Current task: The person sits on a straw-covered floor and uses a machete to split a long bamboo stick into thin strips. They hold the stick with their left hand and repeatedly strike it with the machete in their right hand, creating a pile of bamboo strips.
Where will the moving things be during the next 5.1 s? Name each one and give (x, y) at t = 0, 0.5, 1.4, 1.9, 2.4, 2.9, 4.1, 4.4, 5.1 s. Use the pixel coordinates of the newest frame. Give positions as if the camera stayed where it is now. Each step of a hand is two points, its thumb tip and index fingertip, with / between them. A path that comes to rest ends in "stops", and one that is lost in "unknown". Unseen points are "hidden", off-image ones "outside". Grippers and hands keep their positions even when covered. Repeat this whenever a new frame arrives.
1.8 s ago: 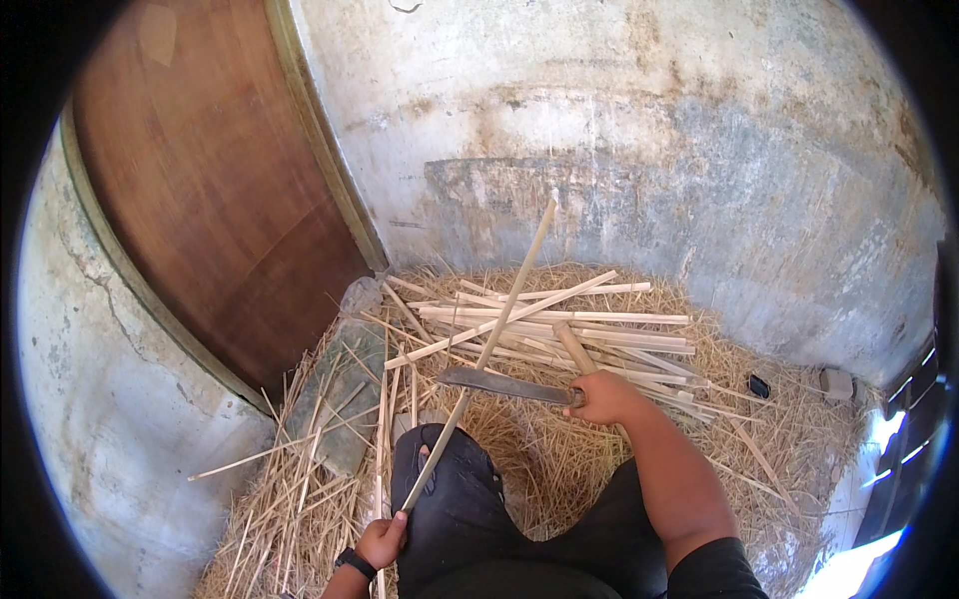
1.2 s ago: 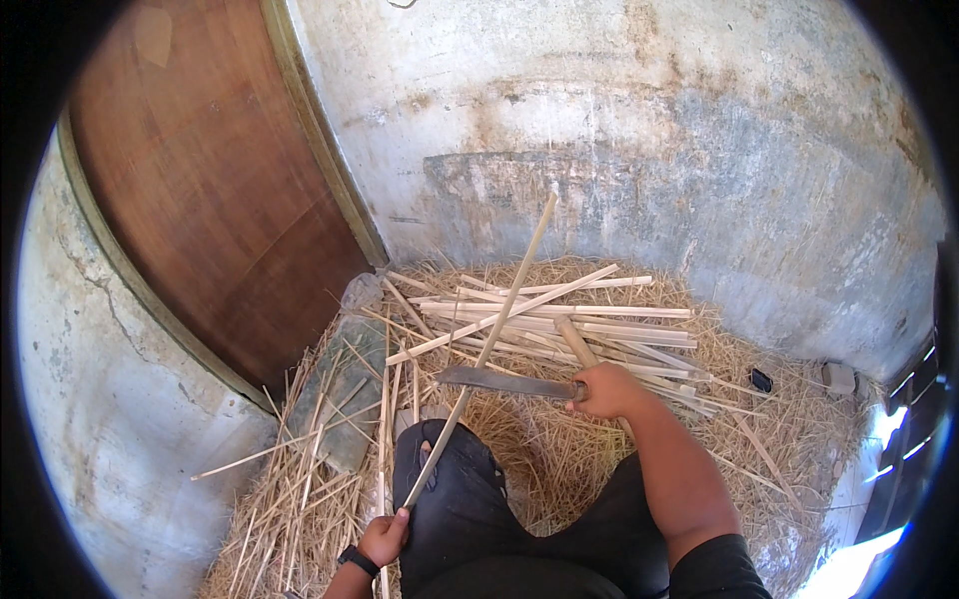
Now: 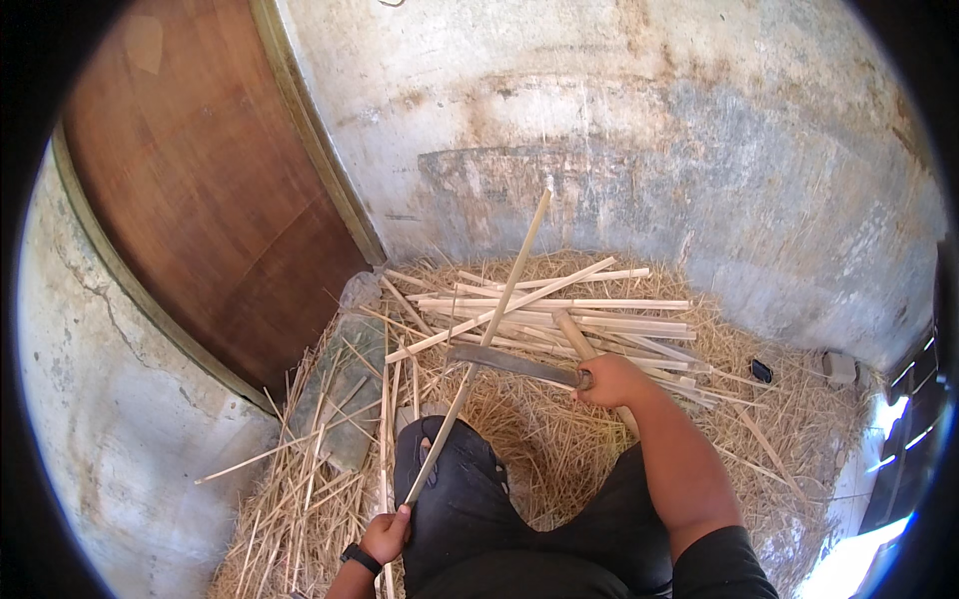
machete with a dark steel blade: (530, 368) (520, 385) (513, 392) (511, 395) (521, 380) (523, 378) (506, 404) (522, 381) (507, 398)
right hand: (574, 399)/(583, 383) (567, 406)/(575, 387) (561, 415)/(570, 399) (560, 413)/(567, 396) (567, 406)/(574, 388) (568, 403)/(576, 386) (557, 419)/(563, 400) (569, 405)/(577, 387) (556, 419)/(565, 403)

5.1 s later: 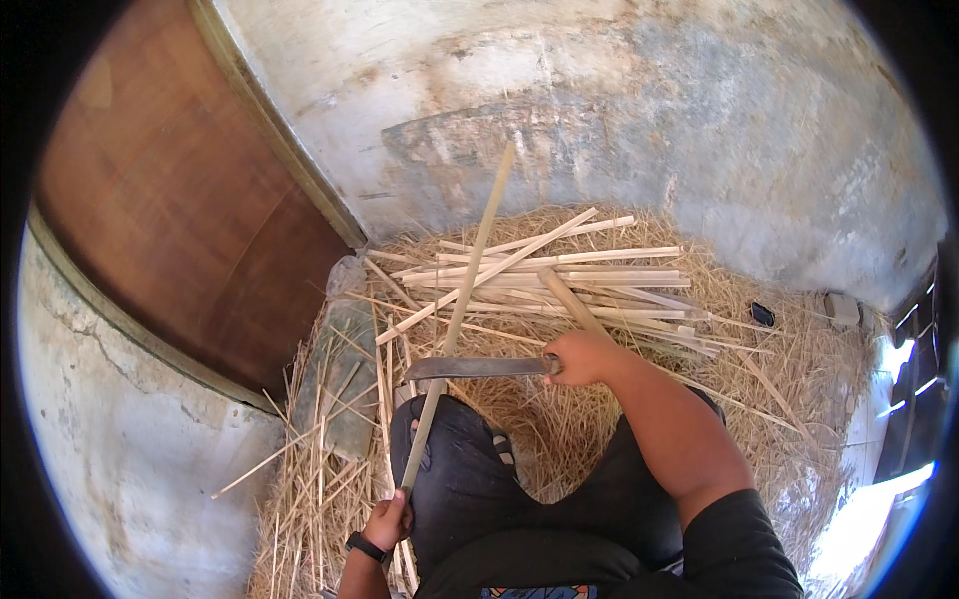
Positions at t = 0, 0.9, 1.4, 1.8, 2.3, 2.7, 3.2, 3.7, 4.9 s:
machete with a dark steel blade: (498, 367) (507, 324) (509, 333) (512, 334) (494, 376) (509, 342) (498, 364) stops
right hand: (551, 383)/(559, 366) (560, 355)/(568, 339) (560, 365)/(568, 345) (563, 361)/(569, 342) (550, 384)/(554, 363) (562, 368)/(562, 347) (551, 382)/(555, 364) stops

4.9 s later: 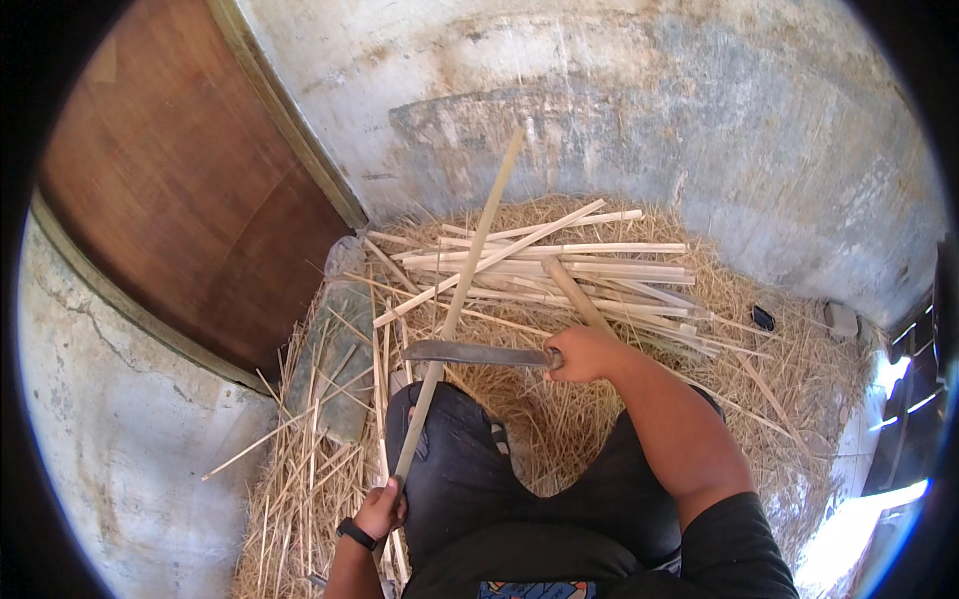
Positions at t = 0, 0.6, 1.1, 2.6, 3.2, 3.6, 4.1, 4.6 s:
machete with a dark steel blade: (496, 355) (497, 355) (519, 316) (514, 337) (505, 349) stops
right hand: (551, 378)/(557, 359) (553, 376)/(556, 358) (576, 348)/(575, 331) (562, 358)/(573, 342) (556, 369)/(562, 349) (555, 369)/(563, 349) (554, 373)/(561, 354) (552, 375)/(559, 358)

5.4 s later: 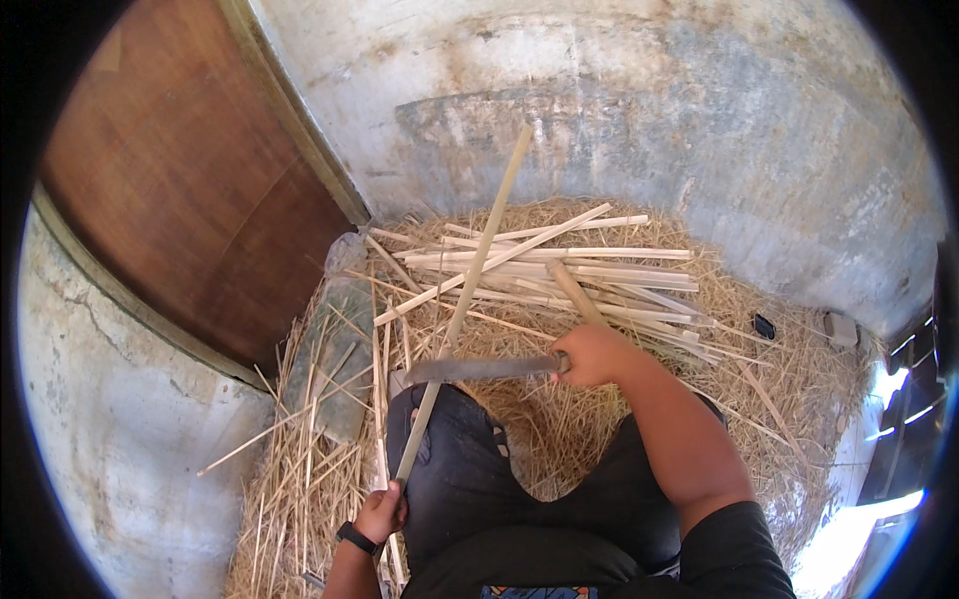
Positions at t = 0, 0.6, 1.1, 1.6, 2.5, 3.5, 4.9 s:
machete with a dark steel blade: (503, 367) (529, 323) (524, 329) (501, 373) (510, 353) (522, 340) (511, 352)
right hand: (558, 374)/(566, 358) (571, 358)/(580, 344) (570, 360)/(580, 346) (556, 383)/(562, 364) (560, 375)/(571, 357) (568, 363)/(579, 345) (560, 376)/(567, 358)

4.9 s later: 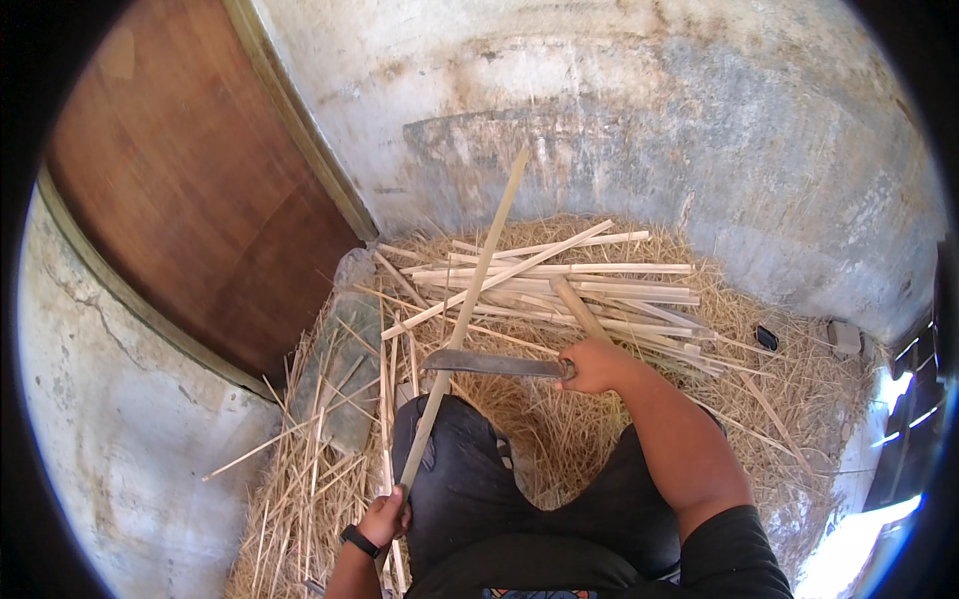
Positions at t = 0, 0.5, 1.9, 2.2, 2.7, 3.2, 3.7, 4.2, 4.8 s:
machete with a dark steel blade: (514, 365) (512, 366) (533, 330) (526, 346) (522, 349) (516, 364) stops
right hand: (561, 389)/(569, 371) (558, 389)/(567, 371) (577, 369)/(583, 348) (573, 376)/(579, 356) (569, 380)/(577, 362) (563, 387)/(569, 366) (562, 388)/(570, 370) stops

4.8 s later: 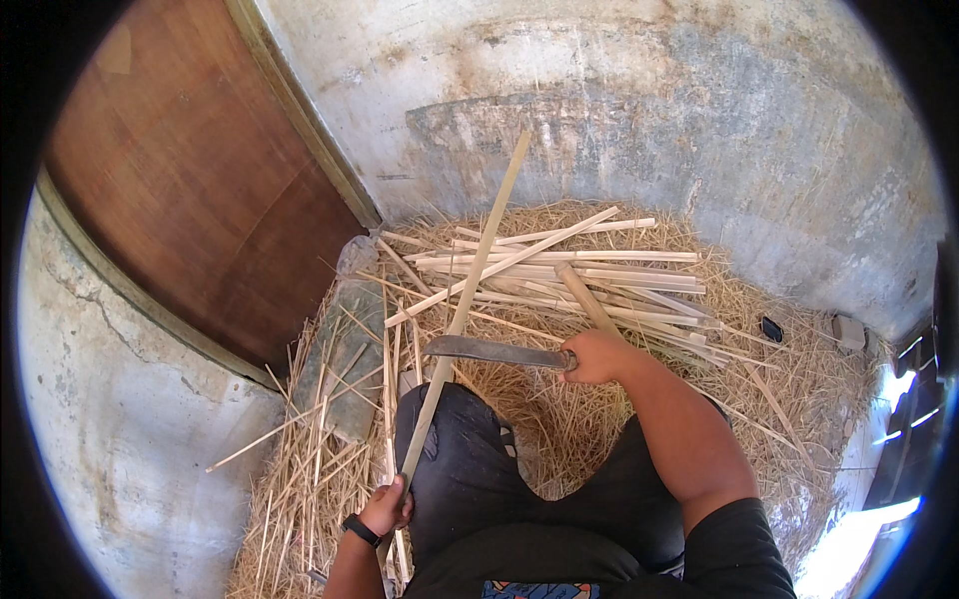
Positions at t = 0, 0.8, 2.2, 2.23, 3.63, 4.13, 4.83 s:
machete with a dark steel blade: (515, 355) (516, 354) (529, 332) (524, 335) (552, 301) (546, 311) (531, 373)
right hand: (565, 381)/(570, 363) (564, 383)/(571, 365) (572, 365)/(582, 345) (569, 368)/(579, 348) (586, 346)/(595, 331) (583, 354)/(592, 336) (580, 385)/(580, 360)

